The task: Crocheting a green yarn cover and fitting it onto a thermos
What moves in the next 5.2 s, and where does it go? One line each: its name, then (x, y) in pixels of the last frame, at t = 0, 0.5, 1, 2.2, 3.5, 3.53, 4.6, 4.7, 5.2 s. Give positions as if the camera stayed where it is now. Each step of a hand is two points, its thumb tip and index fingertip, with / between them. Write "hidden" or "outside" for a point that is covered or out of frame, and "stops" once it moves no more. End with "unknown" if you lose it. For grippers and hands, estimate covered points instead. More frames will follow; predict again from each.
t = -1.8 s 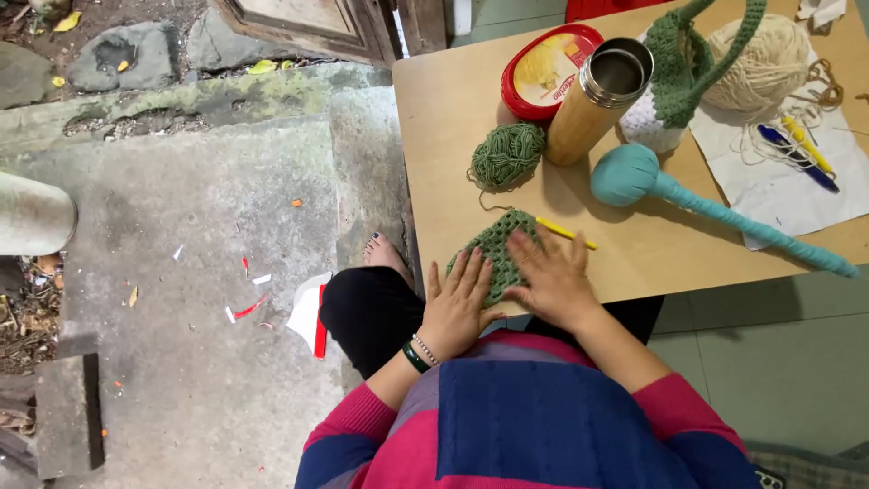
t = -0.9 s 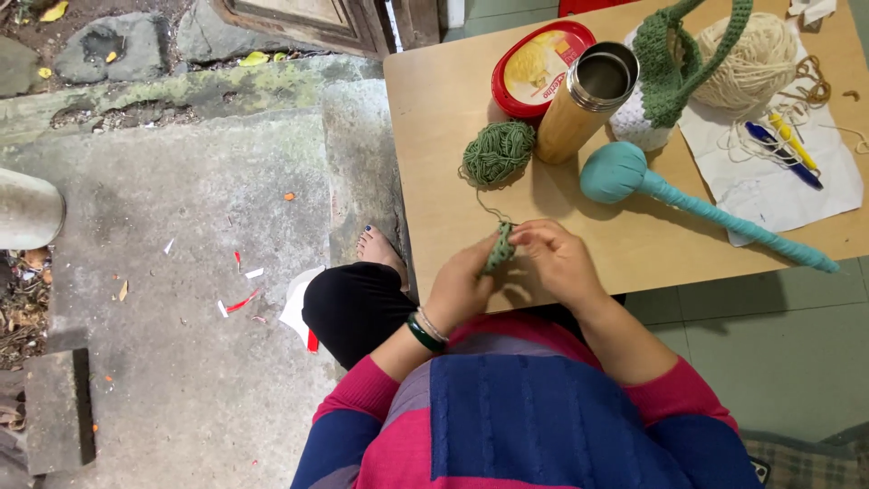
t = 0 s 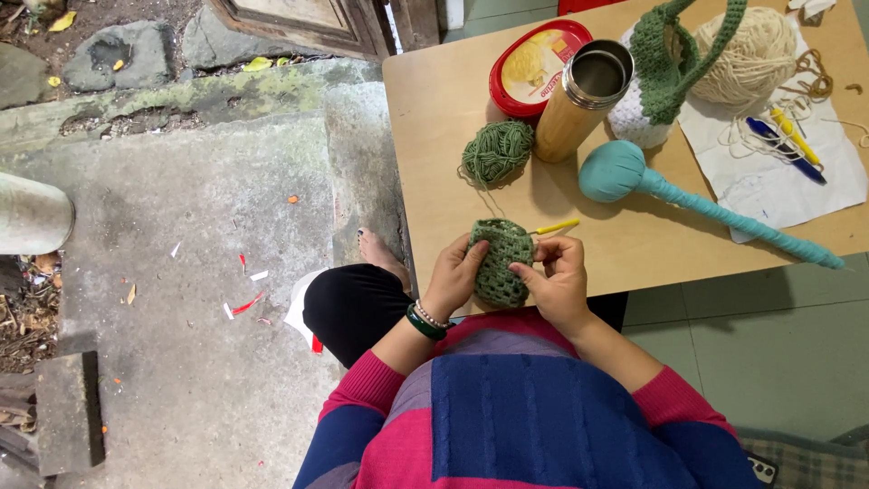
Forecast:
green crocheted cover: (501, 262) (499, 270) (497, 242) (478, 261) (481, 283) (481, 283) (487, 258) (492, 261) (501, 275)
yellow crochet hook: (553, 227) (606, 227) (583, 297) (399, 198) (415, 227) (419, 226) hidden hidden hidden
left hand: (484, 241)/(494, 234) (480, 243)/(497, 239) (509, 263)/(488, 218) (467, 218)/(469, 215) (479, 253)/(483, 248) (481, 256)/(485, 251) (490, 248)/(471, 206) (496, 251)/(471, 206) (506, 268)/(456, 208)
right hand: (512, 264)/(540, 246) (566, 224)/(552, 210) (520, 245)/(527, 235) (540, 271)/(537, 266) (495, 195)/(490, 185) (491, 189)/(487, 179) (507, 243)/(515, 235) (509, 252)/(517, 243) (511, 285)/(509, 267)

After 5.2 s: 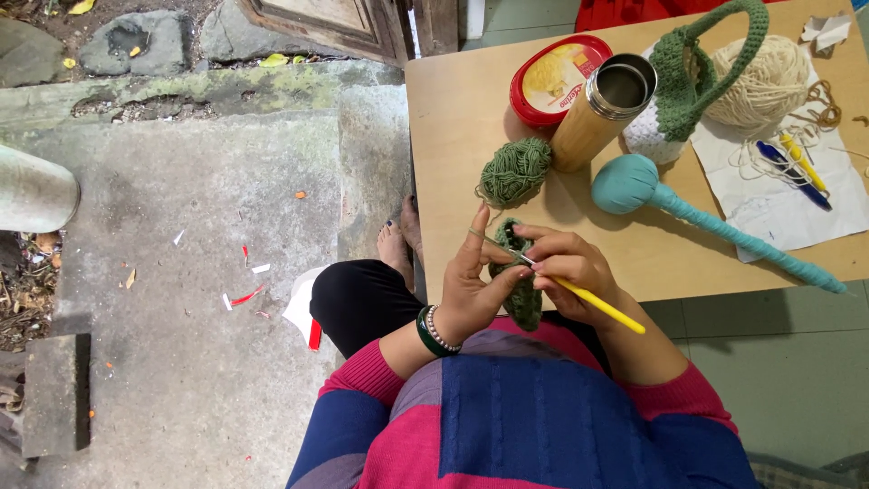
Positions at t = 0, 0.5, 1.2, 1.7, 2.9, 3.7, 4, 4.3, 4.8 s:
green crocheted cover: (520, 276) (549, 254) (543, 295) (524, 296) (532, 297) (529, 287) (528, 290) (526, 284) (523, 292)
yellow crochet hook: (587, 296) (652, 273) (614, 285) (601, 281) (600, 297) (600, 293) (598, 289) stops
left hand: (523, 270)/(478, 207) (510, 278)/(457, 219) (549, 280)/(550, 254) (528, 275)/(519, 266) (515, 268)/(523, 265) (520, 265)/(524, 263) (517, 264)/(525, 261) (518, 262)/(525, 265) (518, 261)/(525, 269)
right hand: (531, 285)/(530, 267) (596, 266)/(599, 256) (562, 278)/(564, 271) (564, 279)/(567, 273) (554, 293)/(555, 286) (554, 284)/(557, 280) stops

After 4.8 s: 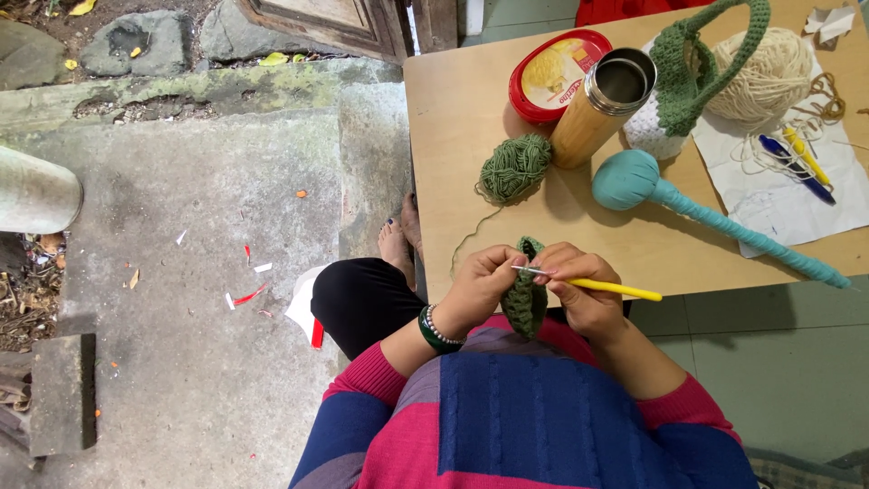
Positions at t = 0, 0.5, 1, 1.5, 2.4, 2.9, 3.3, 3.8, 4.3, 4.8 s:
green crocheted cover: (524, 291) (540, 273) (537, 266) (529, 266) (537, 252) (545, 255) (529, 270) (520, 276) (540, 276) (516, 290)
yellow crochet hook: (593, 284) (604, 259) (603, 257) (582, 263) (581, 272) (602, 263) (602, 264) (591, 285) (590, 302) (604, 284)
left hand: (519, 259)/(526, 267) (501, 259)/(514, 249) (469, 259)/(473, 249) (507, 269)/(498, 254) (530, 264)/(521, 292) (529, 285)/(524, 304) (536, 278)/(529, 211) (524, 275)/(509, 207) (527, 283)/(510, 218) (523, 294)/(518, 225)
right hand: (552, 284)/(551, 277) (559, 256)/(565, 251) (557, 259)/(562, 251) (538, 256)/(541, 248) (539, 261)/(541, 252) (557, 253)/(560, 244) (556, 254)/(547, 248) (552, 266)/(548, 260) (554, 281)/(556, 269) (569, 279)/(555, 274)

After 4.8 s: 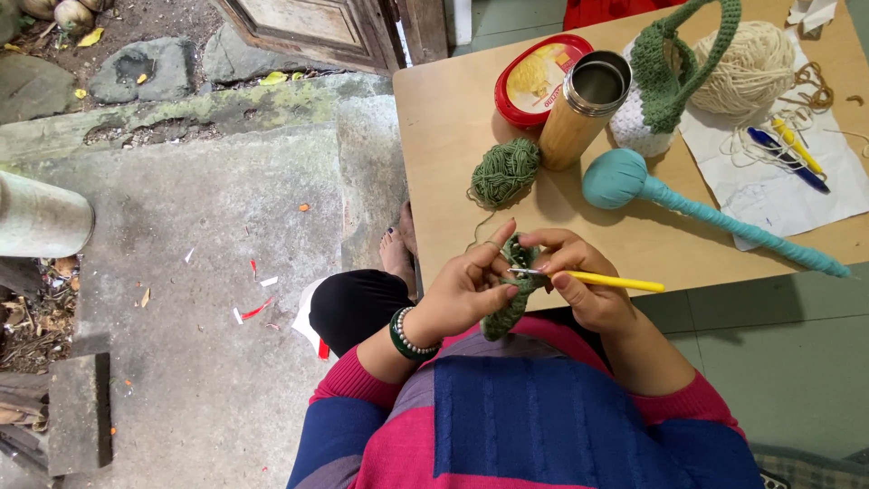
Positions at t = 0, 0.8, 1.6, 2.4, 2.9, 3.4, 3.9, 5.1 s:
green crocheted cover: (509, 289) (511, 295) (519, 295) (513, 298) (517, 302) (524, 312) (518, 311) (519, 319)
yellow crochet hook: (593, 278) (587, 261) (583, 265) (577, 272) (579, 261) (597, 255) (588, 287) (569, 333)
left hand: (517, 293)/(509, 225) (503, 276)/(500, 218) (516, 281)/(502, 211) (519, 272)/(501, 206) (525, 283)/(506, 207) (506, 304)/(514, 216) (513, 297)/(506, 215) (497, 297)/(535, 248)
right hand: (558, 275)/(545, 271) (550, 252)/(541, 249) (545, 256)/(538, 248) (557, 258)/(530, 250) (561, 248)/(534, 246) (561, 261)/(551, 263) (535, 277)/(536, 267) (518, 308)/(518, 301)

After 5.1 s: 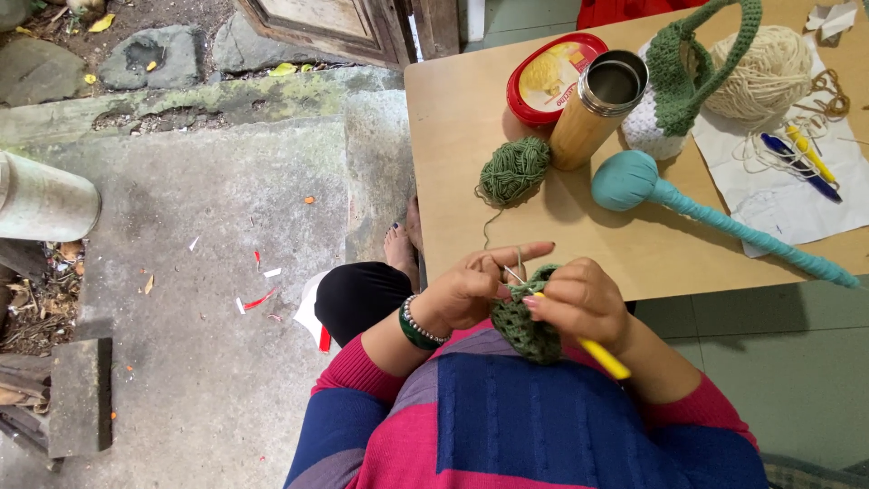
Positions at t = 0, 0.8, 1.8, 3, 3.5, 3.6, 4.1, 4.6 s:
green crocheted cover: (527, 319) (516, 300) (519, 270) (520, 312) (516, 322) (513, 318) (521, 287) (519, 289)
yellow crochet hook: (577, 336) (574, 263) (564, 255) (610, 286) (625, 299) (625, 290) (572, 260) (572, 256)
left hand: (504, 297)/(544, 248) (528, 269)/(525, 216) (524, 256)/(511, 197) (529, 290)/(534, 231) (530, 305)/(554, 256) (530, 303)/(555, 259) (532, 265)/(528, 215) (534, 265)/(530, 211)
right hand: (526, 309)/(527, 302) (565, 259)/(546, 250) (554, 247)/(537, 238) (586, 290)/(577, 276) (594, 307)/(582, 299) (598, 296)/(585, 292) (572, 252)/(554, 249) (572, 246)/(552, 242)

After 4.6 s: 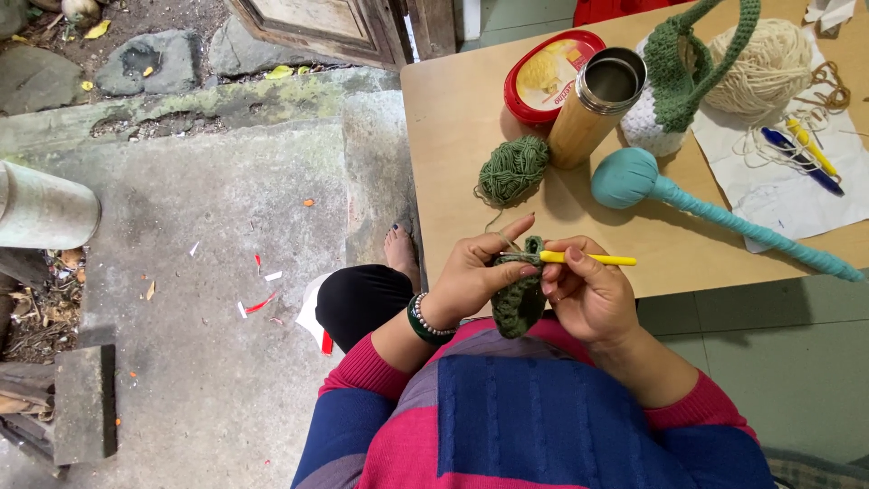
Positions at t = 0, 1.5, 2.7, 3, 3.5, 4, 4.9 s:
green crocheted cover: (519, 292) (516, 289) (519, 287) (523, 274) (536, 277) (520, 314) (529, 310)
yellow crochet hook: (572, 258) (575, 248) (580, 258) (577, 258) (587, 264) (626, 289) (583, 243)
left hand: (534, 268)/(528, 214) (529, 268)/(521, 216) (536, 272)/(517, 202) (531, 257)/(521, 205) (538, 256)/(515, 194) (524, 274)/(509, 213) (543, 292)/(528, 213)
right hand: (572, 248)/(552, 245) (570, 239)/(554, 236) (573, 252)/(559, 250) (567, 248)/(558, 249) (587, 261)/(578, 251) (597, 294)/(589, 281) (574, 234)/(566, 239)

